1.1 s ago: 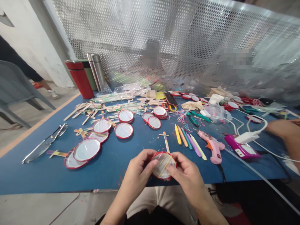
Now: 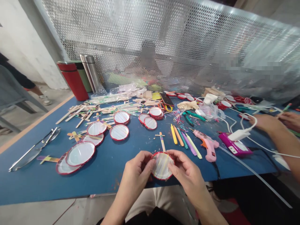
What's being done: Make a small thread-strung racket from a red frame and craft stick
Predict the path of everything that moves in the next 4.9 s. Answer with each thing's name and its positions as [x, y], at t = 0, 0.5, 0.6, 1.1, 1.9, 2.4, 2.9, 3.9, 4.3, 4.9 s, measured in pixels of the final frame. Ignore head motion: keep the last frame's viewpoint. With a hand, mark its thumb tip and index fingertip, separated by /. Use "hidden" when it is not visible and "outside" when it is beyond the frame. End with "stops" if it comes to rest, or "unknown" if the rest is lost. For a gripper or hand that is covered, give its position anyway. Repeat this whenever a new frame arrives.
round red-rimmed racket frame: [162, 166] [163, 165] [163, 165] [148, 163] [160, 165] [157, 170] [164, 193] [159, 189] [159, 190] [163, 196]
pink hot glue gun with glue stick: [208, 144] [208, 144] [208, 144] [209, 143] [230, 143] [207, 143] [156, 143] [151, 142] [152, 142] [157, 146]
left hand: [155, 158]/[155, 161] [156, 156]/[153, 159] [156, 156]/[153, 159] [139, 154]/[137, 151] [153, 156]/[153, 158] [151, 157]/[151, 162] [164, 173]/[161, 180] [158, 167]/[155, 175] [158, 168]/[155, 177] [163, 173]/[159, 180]
right hand: [169, 161]/[166, 153] [157, 182]/[172, 151] [156, 185]/[172, 152] [213, 149]/[218, 154] [219, 149]/[220, 151] [204, 145]/[198, 152] [155, 150]/[150, 150] [178, 143]/[176, 146] [178, 144]/[176, 148] [157, 155]/[150, 156]

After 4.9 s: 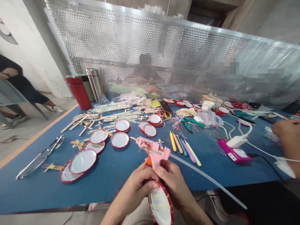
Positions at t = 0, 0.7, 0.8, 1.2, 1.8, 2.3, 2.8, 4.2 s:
round red-rimmed racket frame: [160, 204] [164, 176] [165, 177] [169, 185] stops
pink hot glue gun with glue stick: [155, 153] [191, 163] stops
left hand: [160, 180]/[157, 188] [157, 168]/[157, 171] [158, 169]/[159, 173] [160, 176]/[161, 184] stops
right hand: [154, 162]/[148, 163] [184, 166]/[180, 166] [186, 167]/[181, 169] [188, 166]/[182, 173] [184, 165]/[182, 174] [184, 165]/[185, 178] [182, 164]/[185, 176] [185, 166]/[190, 184]

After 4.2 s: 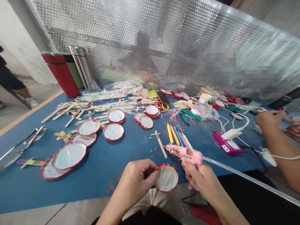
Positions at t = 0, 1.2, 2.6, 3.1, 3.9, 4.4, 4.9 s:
pink hot glue gun with glue stick: [187, 156] [191, 164] [194, 169] [195, 171] [210, 147] [203, 138] [202, 138]
right hand: [183, 159]/[187, 176] [186, 167]/[194, 186] [190, 174]/[198, 196] [189, 174]/[193, 190] [211, 140]/[206, 144] [203, 138]/[202, 137] unknown

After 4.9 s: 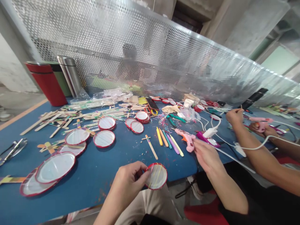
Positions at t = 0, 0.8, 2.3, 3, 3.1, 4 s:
round red-rimmed racket frame: [156, 176] [159, 184] [154, 163] [156, 157] [155, 158] [152, 158]
left hand: [149, 170]/[149, 177] [151, 177]/[150, 182] [147, 161]/[146, 166] [149, 165]/[146, 155] [151, 167]/[146, 153] [147, 168]/[145, 155]

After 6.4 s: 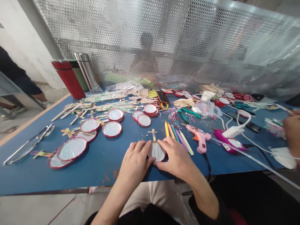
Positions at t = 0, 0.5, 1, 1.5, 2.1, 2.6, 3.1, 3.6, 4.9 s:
right hand: [156, 159]/[157, 146] [155, 161]/[156, 144] [155, 161]/[157, 144] [155, 160]/[156, 143] stops

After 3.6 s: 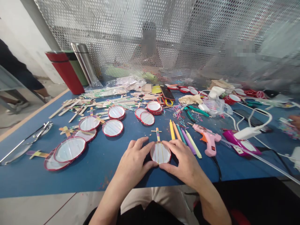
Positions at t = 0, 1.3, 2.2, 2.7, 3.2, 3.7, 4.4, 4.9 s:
left hand: [153, 160]/[155, 143] [152, 158]/[155, 142] [152, 158]/[154, 142] [152, 159]/[154, 142] [146, 148]/[146, 136] [133, 149]/[123, 170] [149, 154]/[142, 163] [147, 153]/[141, 162]
right hand: [161, 162]/[162, 143] [161, 161]/[162, 142] [160, 160]/[163, 142] [160, 160]/[163, 143] [167, 155]/[169, 140] [177, 149]/[190, 164] [178, 149]/[188, 165] [178, 149]/[187, 165]

